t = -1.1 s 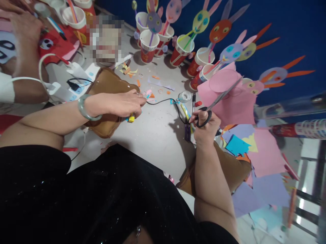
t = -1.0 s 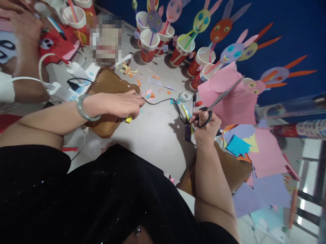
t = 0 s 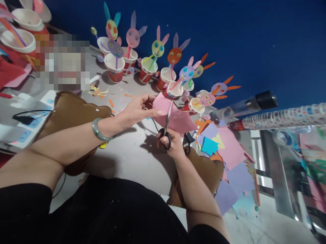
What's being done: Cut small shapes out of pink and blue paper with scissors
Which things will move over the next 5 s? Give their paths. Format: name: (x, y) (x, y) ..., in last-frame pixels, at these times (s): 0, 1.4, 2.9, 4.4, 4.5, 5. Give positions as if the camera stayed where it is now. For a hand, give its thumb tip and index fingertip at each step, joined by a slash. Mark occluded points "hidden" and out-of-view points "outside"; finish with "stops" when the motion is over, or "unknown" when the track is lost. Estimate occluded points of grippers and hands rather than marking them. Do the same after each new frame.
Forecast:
pink paper circle: (161, 106) (158, 117) (157, 116) (156, 116) stops
left hand: (164, 113)/(159, 104) (160, 119)/(155, 118) (158, 116)/(153, 117) (157, 118)/(153, 116) stops
right hand: (160, 137)/(158, 139) (163, 143)/(158, 140) (161, 142)/(161, 141) stops

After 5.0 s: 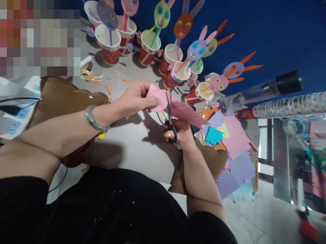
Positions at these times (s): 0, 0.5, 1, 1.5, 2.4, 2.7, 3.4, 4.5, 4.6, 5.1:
pink paper sheet: (183, 110) (183, 111) (179, 109) (177, 107) hidden hidden (175, 106) (174, 101) (173, 102) (173, 107)
left hand: (160, 103)/(153, 102) (161, 105)/(153, 104) (161, 106)/(155, 104) (161, 105)/(157, 103) (160, 106)/(158, 105) (160, 106)/(160, 105) (160, 108)/(156, 106) (161, 107)/(156, 105) (160, 107)/(156, 105) (158, 109)/(154, 107)

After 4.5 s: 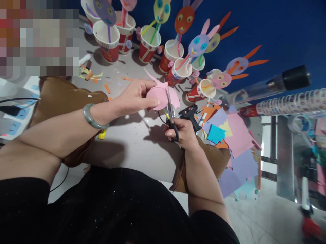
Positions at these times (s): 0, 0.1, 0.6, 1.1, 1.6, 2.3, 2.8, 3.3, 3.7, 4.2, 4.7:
pink paper sheet: (175, 98) (175, 100) (174, 105) (174, 111) (175, 110) (174, 108) (174, 105) (173, 107) (174, 109) (175, 104) (174, 109)

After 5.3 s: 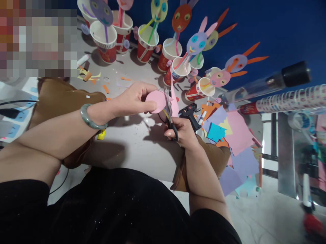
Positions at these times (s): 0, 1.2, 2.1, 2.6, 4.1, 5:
black-handled scissors: (170, 117) (170, 117) (170, 117) (170, 117) (188, 106) (195, 105)
pink paper sheet: (175, 104) (173, 102) (174, 103) (176, 105) (177, 90) (179, 89)
pink paper circle: (156, 102) (156, 101) (155, 98) (155, 99) (121, 136) (125, 135)
left hand: (157, 109)/(161, 106) (154, 108)/(152, 107) (155, 104)/(152, 103) (153, 105)/(150, 105) (128, 134)/(121, 128) unknown
right hand: (163, 133)/(171, 132) (164, 133)/(174, 132) (165, 132)/(173, 132) (164, 132)/(172, 132) (174, 111)/(175, 118) (190, 99)/(197, 97)

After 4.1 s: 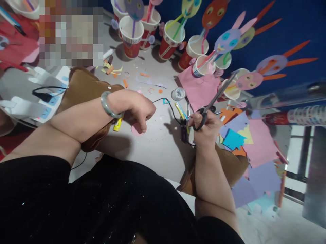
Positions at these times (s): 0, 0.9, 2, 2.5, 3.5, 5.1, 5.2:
black-handled scissors: (210, 107) (214, 108) (253, 108) (246, 108) (183, 83) hidden (209, 134)
pink paper sheet: (200, 89) (199, 89) (191, 125) (189, 128) (157, 156) (223, 105) (228, 63)
right hand: (193, 111)/(192, 119) (209, 101)/(218, 99) (234, 115)/(218, 113) (252, 111)/(215, 115) (179, 92)/(182, 87) unknown

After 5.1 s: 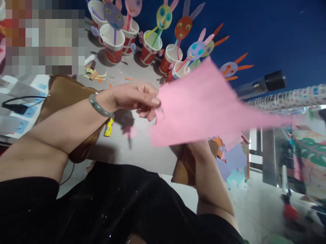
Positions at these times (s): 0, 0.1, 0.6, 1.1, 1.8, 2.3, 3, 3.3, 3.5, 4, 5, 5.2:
black-handled scissors: hidden (192, 128) (132, 143) (125, 142) (121, 149) (141, 127) (154, 100) (171, 130) (175, 147) (176, 102) (172, 93) (180, 115)
pink paper sheet: (199, 105) (198, 71) (181, 65) (180, 65) (168, 50) (161, 40) (154, 35) (158, 41) (162, 43) (157, 40) (154, 36) (157, 38)
left hand: (164, 103)/(146, 111) (165, 83)/(153, 94) (159, 70)/(154, 80) (160, 72)/(154, 81) (152, 59)/(152, 70) (145, 51)/(145, 62) (140, 44)/(140, 55) (141, 49)/(144, 59) (146, 51)/(146, 61) (143, 50)/(140, 54) (140, 48)/(140, 55) (142, 49)/(142, 56)

